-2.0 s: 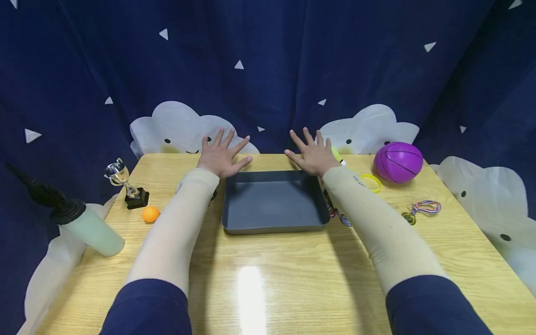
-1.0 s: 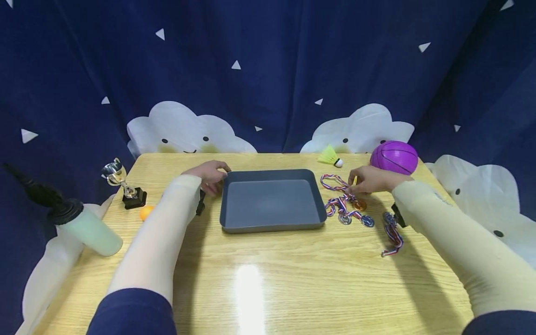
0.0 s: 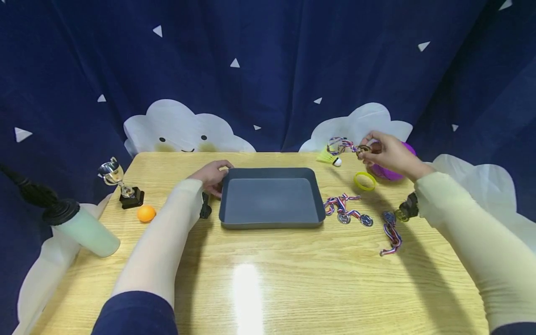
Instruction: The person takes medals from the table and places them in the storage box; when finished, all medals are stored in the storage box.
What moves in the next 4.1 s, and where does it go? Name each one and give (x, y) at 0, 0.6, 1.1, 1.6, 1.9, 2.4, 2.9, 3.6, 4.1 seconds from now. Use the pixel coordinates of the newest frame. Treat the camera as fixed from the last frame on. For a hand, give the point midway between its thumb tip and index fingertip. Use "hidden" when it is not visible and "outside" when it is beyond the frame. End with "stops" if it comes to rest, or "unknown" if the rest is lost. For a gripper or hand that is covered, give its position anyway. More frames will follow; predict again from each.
bronze medal with striped ribbon: (350, 147) (269, 180) (253, 198) (247, 199) stops
silver medal with striped ribbon: (357, 215) (357, 215) (357, 215) (357, 215) (357, 215) (357, 215) (357, 215) (357, 215) (361, 200)
right hand: (361, 153) (275, 155) (248, 180) (248, 185) (248, 184) (259, 173) (327, 184) (366, 220) (371, 200)

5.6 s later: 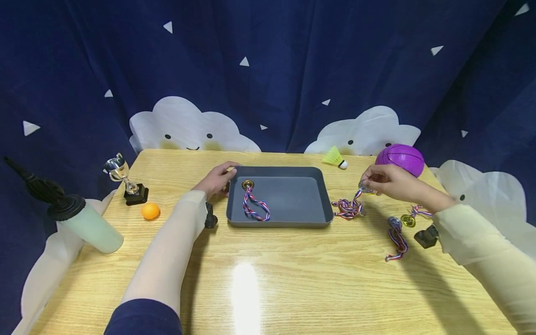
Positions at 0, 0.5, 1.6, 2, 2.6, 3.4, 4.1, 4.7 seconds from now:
silver medal with striped ribbon: (352, 210) (352, 210) (361, 211) (371, 195) (366, 174) (366, 210) (339, 164) (266, 193)
silver medal with striped ribbon: (358, 195) (349, 209) (361, 227) (357, 209) (345, 200) (352, 231) stops
right hand: (365, 185) (353, 201) (369, 214) (378, 188) (370, 159) (362, 194) (340, 150) (272, 182)

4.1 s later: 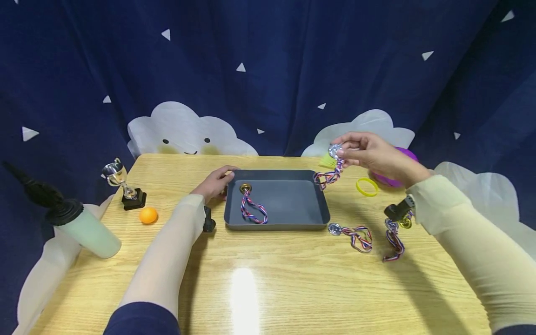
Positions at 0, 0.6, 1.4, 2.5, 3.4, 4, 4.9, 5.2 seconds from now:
silver medal with striped ribbon: (333, 166) (263, 195) (259, 197) stops
silver medal with striped ribbon: (350, 234) (350, 234) hidden (347, 234) (340, 198) (284, 189) (278, 198) (279, 198)
right hand: (336, 153) (269, 185) (265, 189) (336, 226) (343, 189) (286, 174) (279, 188) (281, 185)

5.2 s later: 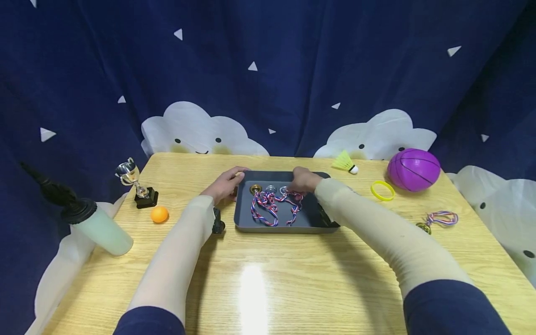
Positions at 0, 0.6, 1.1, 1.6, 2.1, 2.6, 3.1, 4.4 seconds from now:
silver medal with striped ribbon: (412, 252) (412, 252) (410, 248) (410, 246) (409, 243) (378, 204) (315, 192) (301, 202)
right hand: (292, 187) (361, 183) (408, 228) (411, 230) (408, 229) (385, 189) (321, 174) (303, 193)

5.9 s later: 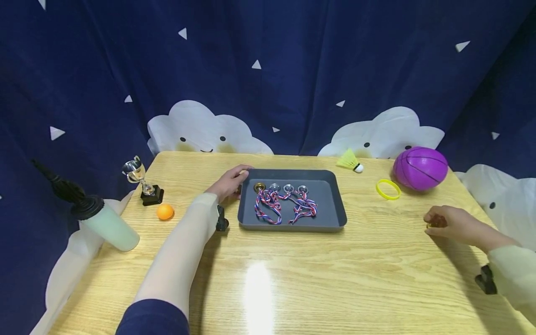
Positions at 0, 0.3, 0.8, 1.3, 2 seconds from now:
gold medal with striped ribbon: (437, 225) (444, 232) (389, 212) (326, 193) (317, 203)
right hand: (428, 228) (429, 223) (392, 197) (334, 176) (321, 191)

